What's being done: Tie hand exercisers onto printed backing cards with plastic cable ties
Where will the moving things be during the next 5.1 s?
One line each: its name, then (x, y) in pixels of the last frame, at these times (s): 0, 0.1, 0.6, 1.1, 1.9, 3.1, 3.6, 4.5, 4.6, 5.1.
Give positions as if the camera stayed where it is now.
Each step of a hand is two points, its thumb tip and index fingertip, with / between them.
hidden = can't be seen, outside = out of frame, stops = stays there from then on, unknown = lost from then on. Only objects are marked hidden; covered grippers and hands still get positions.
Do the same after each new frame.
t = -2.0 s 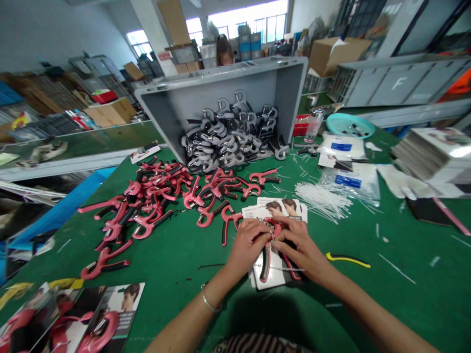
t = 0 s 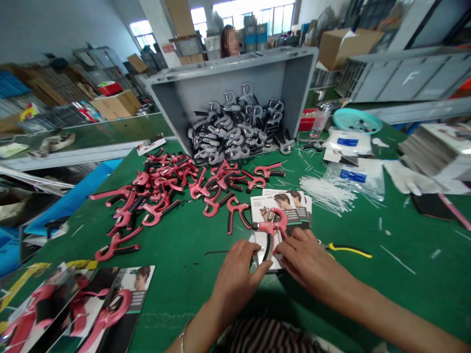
white plastic cable tie: (268, 252) (268, 252) (272, 245) (276, 246) (276, 250) (277, 251) (279, 250) (276, 244) stops
left hand: (267, 263)/(262, 253) (268, 262)/(265, 253) (265, 249)/(270, 247) (273, 249)/(276, 249) (274, 254)/(277, 254) (276, 253)/(276, 256) (276, 250)/(278, 258) (270, 256)/(271, 246) (265, 253)/(266, 245) (268, 244)/(267, 231)
right hand: (281, 257)/(280, 259) (283, 261)/(280, 262) (280, 247)/(279, 248) (284, 250)/(283, 254) (281, 253)/(282, 257) (284, 254)/(281, 256) (284, 250)/(284, 254) (284, 247)/(283, 251) (287, 243)/(284, 248) (281, 248)/(278, 252)

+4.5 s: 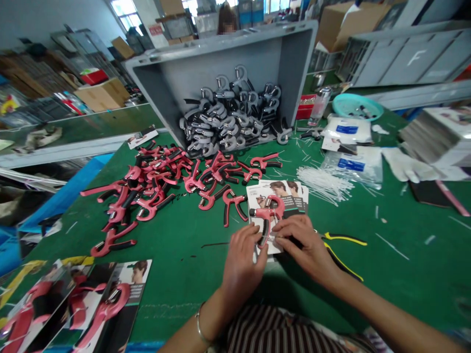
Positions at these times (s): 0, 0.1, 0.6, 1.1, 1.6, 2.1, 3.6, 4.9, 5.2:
pink and black hand exerciser: (271, 214) (270, 214) (273, 214) (276, 212) (272, 216) (280, 220) (246, 199) (244, 201) (247, 204)
printed backing card: (268, 221) (268, 220) (272, 220) (275, 218) (269, 220) (278, 218) (242, 195) (242, 197) (245, 200)
yellow and black cutting pliers: (333, 247) (333, 247) (333, 247) (331, 246) (339, 245) (317, 257) (272, 253) (270, 258) (272, 257)
white plastic cable tie: (271, 236) (271, 238) (270, 238) (266, 243) (263, 248) (269, 255) hidden hidden hidden
left hand: (265, 248)/(266, 238) (261, 246)/(262, 238) (264, 236)/(262, 223) (271, 227)/(261, 209) (260, 227)/(252, 214) (272, 232)/(262, 210) (245, 221)/(232, 209) (244, 224)/(232, 212) (245, 226)/(234, 214)
right hand: (279, 240)/(278, 244) (282, 236)/(280, 240) (276, 240)/(273, 244) (332, 263)/(333, 232) (346, 260)/(327, 240) (330, 276)/(306, 267) (272, 268)/(268, 244) (267, 271)/(262, 246) (266, 266)/(259, 250)

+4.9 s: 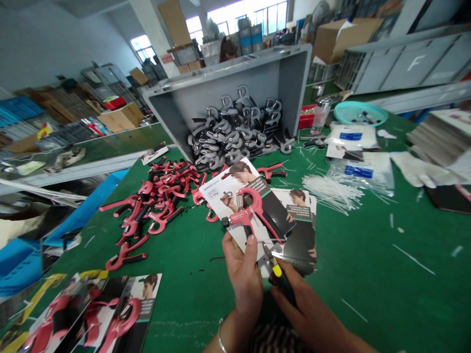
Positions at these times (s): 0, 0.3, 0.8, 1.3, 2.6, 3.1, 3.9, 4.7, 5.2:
pink and black hand exerciser: (249, 214) (252, 216) (184, 253) (130, 282) stops
printed backing card: (247, 210) (250, 213) (191, 246) (135, 278) stops
yellow and black cutting pliers: (278, 273) (280, 272) (334, 279) (344, 253) stops
printed backing card: (296, 233) (296, 233) (296, 233) (296, 233) (262, 220) (235, 234) (237, 229) (247, 212) (260, 219)
white plastic cable tie: hidden hidden hidden hidden (307, 194) (259, 225) (250, 225) (245, 240) (259, 223)
right hand: (276, 287)/(270, 259) (274, 281)/(267, 264) (324, 289)/(315, 280) (335, 215)/(334, 213) (316, 195)/(310, 192) (266, 211)/(264, 213) (254, 226)/(251, 228) (267, 218)/(263, 219) (267, 220)/(262, 221)

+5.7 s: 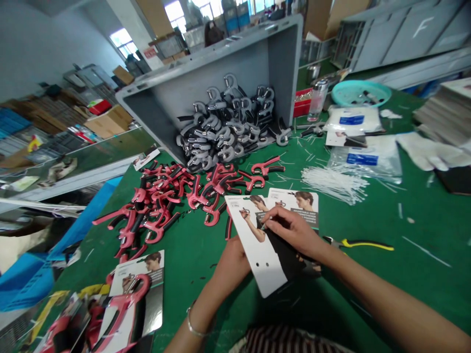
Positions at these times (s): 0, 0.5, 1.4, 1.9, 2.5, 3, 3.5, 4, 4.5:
printed backing card: (263, 243) (258, 234) (270, 234) (270, 224) (266, 231) (264, 234) (273, 233) stops
white plastic cable tie: (263, 227) (259, 229) (272, 237) (274, 222) (269, 235) (272, 240) hidden hidden hidden
white plastic cable tie: hidden hidden hidden (335, 199) (271, 216) (250, 229) (248, 211) (250, 216) (249, 217)
left hand: (259, 249)/(261, 255) (251, 233)/(248, 222) (261, 234)/(259, 224) (250, 237)/(246, 224) (241, 226)/(246, 215) (243, 229)/(248, 216) (245, 209)/(252, 213) (246, 228)/(246, 226) (243, 239)/(248, 238)
right hand: (268, 223)/(264, 223) (266, 234)/(257, 233) (331, 198)/(332, 199) (336, 200)/(336, 209) (287, 221)/(283, 220) (270, 228)/(269, 227) (257, 212)/(259, 213) (253, 213)/(256, 215) (251, 214)/(252, 216)

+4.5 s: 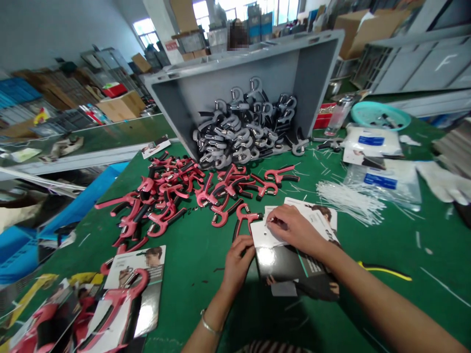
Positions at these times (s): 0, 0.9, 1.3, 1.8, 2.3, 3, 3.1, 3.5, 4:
printed backing card: (286, 247) (285, 251) (281, 242) (294, 254) (298, 261) (301, 262) stops
pink and black hand exerciser: (245, 216) (245, 216) (245, 216) (246, 218) (245, 211) (286, 232) (290, 237) (295, 241) (297, 252)
white plastic cable tie: hidden hidden (292, 228) (297, 248) (300, 264) (307, 250) (305, 250) (300, 251) (293, 252)
white plastic cable tie: (266, 226) (263, 236) (264, 251) (281, 279) (281, 279) (281, 279) (281, 279) (281, 279) (286, 285)
left hand: (256, 247)/(260, 247) (254, 231)/(253, 222) (262, 235)/(259, 228) (250, 227)/(243, 222) (245, 218)/(252, 217) (278, 228)/(277, 229) (280, 236)/(280, 236) (283, 234)/(286, 232) (282, 244)/(286, 244)
right hand: (269, 223)/(269, 225) (267, 234)/(266, 237) (303, 223)/(296, 220) (304, 249)/(299, 250) (316, 262)/(319, 260) (312, 252)/(317, 252) (311, 260)/(318, 260) (319, 264)/(326, 266) (322, 277)/(325, 274)

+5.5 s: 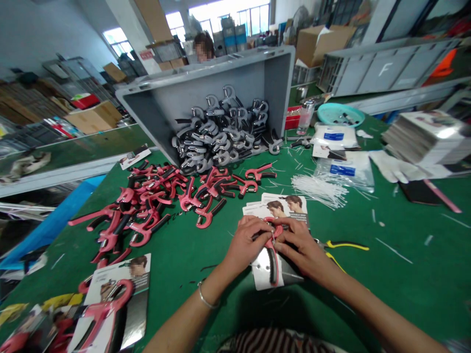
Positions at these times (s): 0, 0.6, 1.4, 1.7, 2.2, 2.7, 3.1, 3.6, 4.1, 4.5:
printed backing card: (275, 248) (273, 247) (264, 237) (264, 235) (266, 235) (268, 238) stops
pink and black hand exerciser: (273, 240) (271, 240) (262, 230) (264, 226) (268, 227) (270, 229) stops
white plastic cable tie: hidden hidden hidden hidden (257, 255) (266, 253) (266, 254) (266, 255) (265, 257) (267, 260)
left hand: (273, 234)/(277, 234) (271, 226)/(272, 230) (262, 260)/(252, 239) (253, 251)/(249, 253) (247, 254)/(253, 252) (262, 254)/(264, 255) (264, 257)/(266, 259) (263, 256)/(265, 259) (264, 258)/(265, 263) (269, 266)/(264, 249)
right hand: (276, 243)/(271, 245) (276, 233)/(272, 230) (273, 260)/(270, 260) (263, 261)/(266, 261) (273, 255)/(266, 258) (273, 253)/(275, 256) (272, 256)/(274, 260) (272, 256)/(274, 261) (268, 259)/(268, 256) (272, 257)/(274, 261)

